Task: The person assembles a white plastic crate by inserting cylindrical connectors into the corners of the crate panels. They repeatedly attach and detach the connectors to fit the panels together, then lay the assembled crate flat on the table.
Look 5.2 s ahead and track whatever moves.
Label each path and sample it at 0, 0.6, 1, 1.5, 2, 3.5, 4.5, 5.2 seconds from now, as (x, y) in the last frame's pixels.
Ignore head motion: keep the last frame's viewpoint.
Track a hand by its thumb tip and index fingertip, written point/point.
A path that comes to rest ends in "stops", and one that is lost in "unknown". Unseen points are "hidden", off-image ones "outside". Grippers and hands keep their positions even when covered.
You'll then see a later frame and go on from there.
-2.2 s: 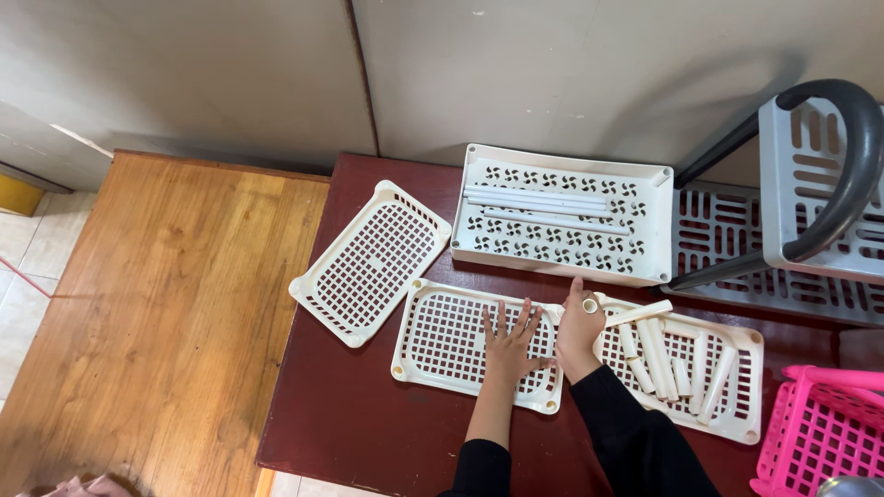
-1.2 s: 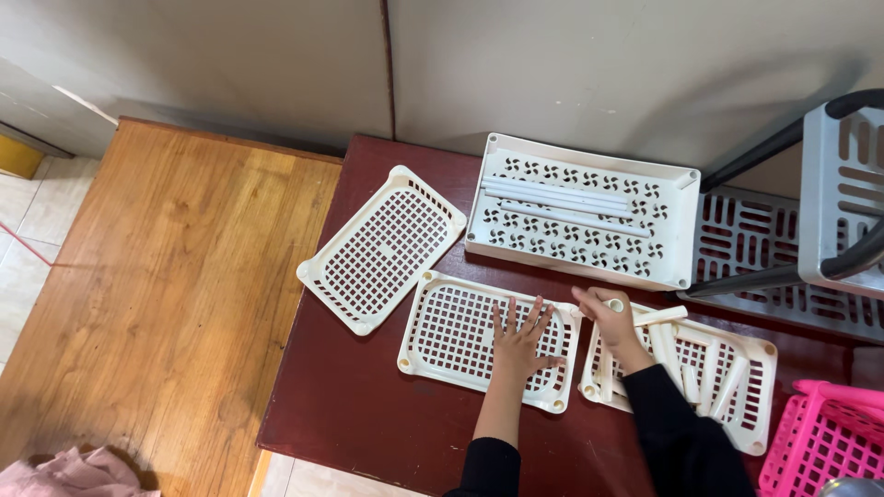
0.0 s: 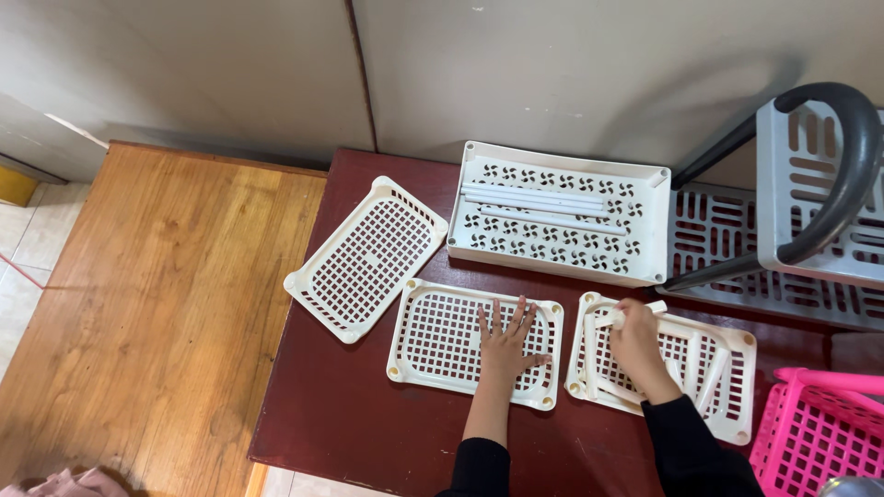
cream lattice tray: (475, 344) (474, 341) (476, 352) (472, 351) (471, 346) (466, 349) (444, 336) hidden
cream lattice tray with tubes: (660, 366) (661, 364) (661, 363) (664, 369) (659, 362) (583, 369) (542, 363) (511, 354)
left hand: (552, 363)/(535, 304) (552, 358)/(531, 302) (549, 358)/(528, 308) (520, 413)/(531, 370) (494, 400)/(512, 381) (527, 410)/(542, 394) (456, 356)/(448, 351) (431, 347)/(423, 344)
right hand: (617, 333)/(618, 310) (598, 405)/(599, 333) (605, 361)/(615, 328) (612, 390)/(629, 340) (626, 404)/(621, 366) (568, 409)/(558, 391) (604, 362)/(658, 341) (582, 369)/(598, 343)

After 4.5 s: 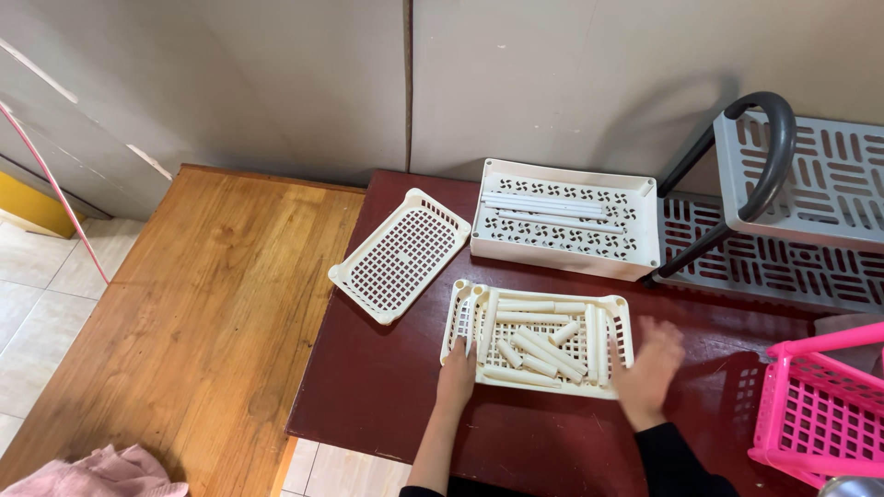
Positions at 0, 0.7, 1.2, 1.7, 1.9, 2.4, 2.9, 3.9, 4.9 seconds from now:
cream lattice tray with tubes: (552, 342) (523, 339) (520, 337) (524, 338) (527, 340) (526, 348) (530, 348) stops
cream lattice tray: (401, 255) (401, 255) (401, 255) (401, 255) (401, 255) (396, 266) (390, 255) (522, 338) (525, 342)
left hand: (474, 345)/(467, 344) (451, 337)/(444, 337) (447, 336)/(442, 349) (452, 335)/(448, 348) (449, 338)/(443, 345) (375, 315)/(352, 314) (329, 291)/(327, 284) (457, 349)/(454, 330) (460, 348)/(449, 323)
right hand: (608, 345)/(654, 321) (590, 361)/(603, 338) (584, 359)/(589, 362) (588, 358)/(595, 354) (588, 357)/(593, 354) (580, 360)/(588, 354) (581, 358)/(603, 351) (607, 360)/(621, 339) (607, 365)/(620, 340)

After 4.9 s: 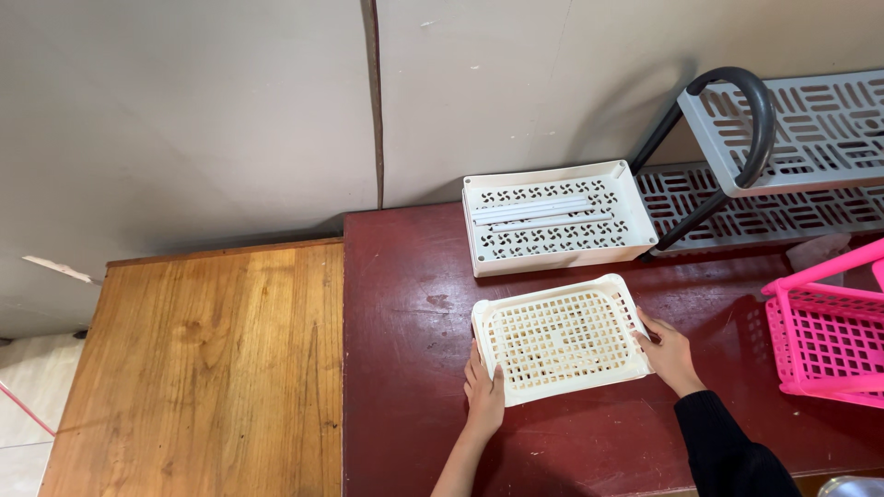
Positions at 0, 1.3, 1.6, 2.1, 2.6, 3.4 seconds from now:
cream lattice tray with tubes: (561, 345) (559, 344) (562, 346) (567, 336) (565, 248) (543, 211)
cream lattice tray: (559, 338) (558, 340) (561, 341) (567, 330) (562, 232) (538, 196)
left hand: (498, 365)/(474, 343) (497, 366)/(474, 327) (503, 354)/(476, 328) (495, 346)/(481, 345) (502, 258)/(478, 247) (535, 313)/(517, 275)
right hand: (633, 334)/(637, 307) (633, 340)/(636, 314) (631, 337)/(639, 312) (638, 324)/(630, 327) (655, 228)/(634, 228) (587, 269)/(589, 228)

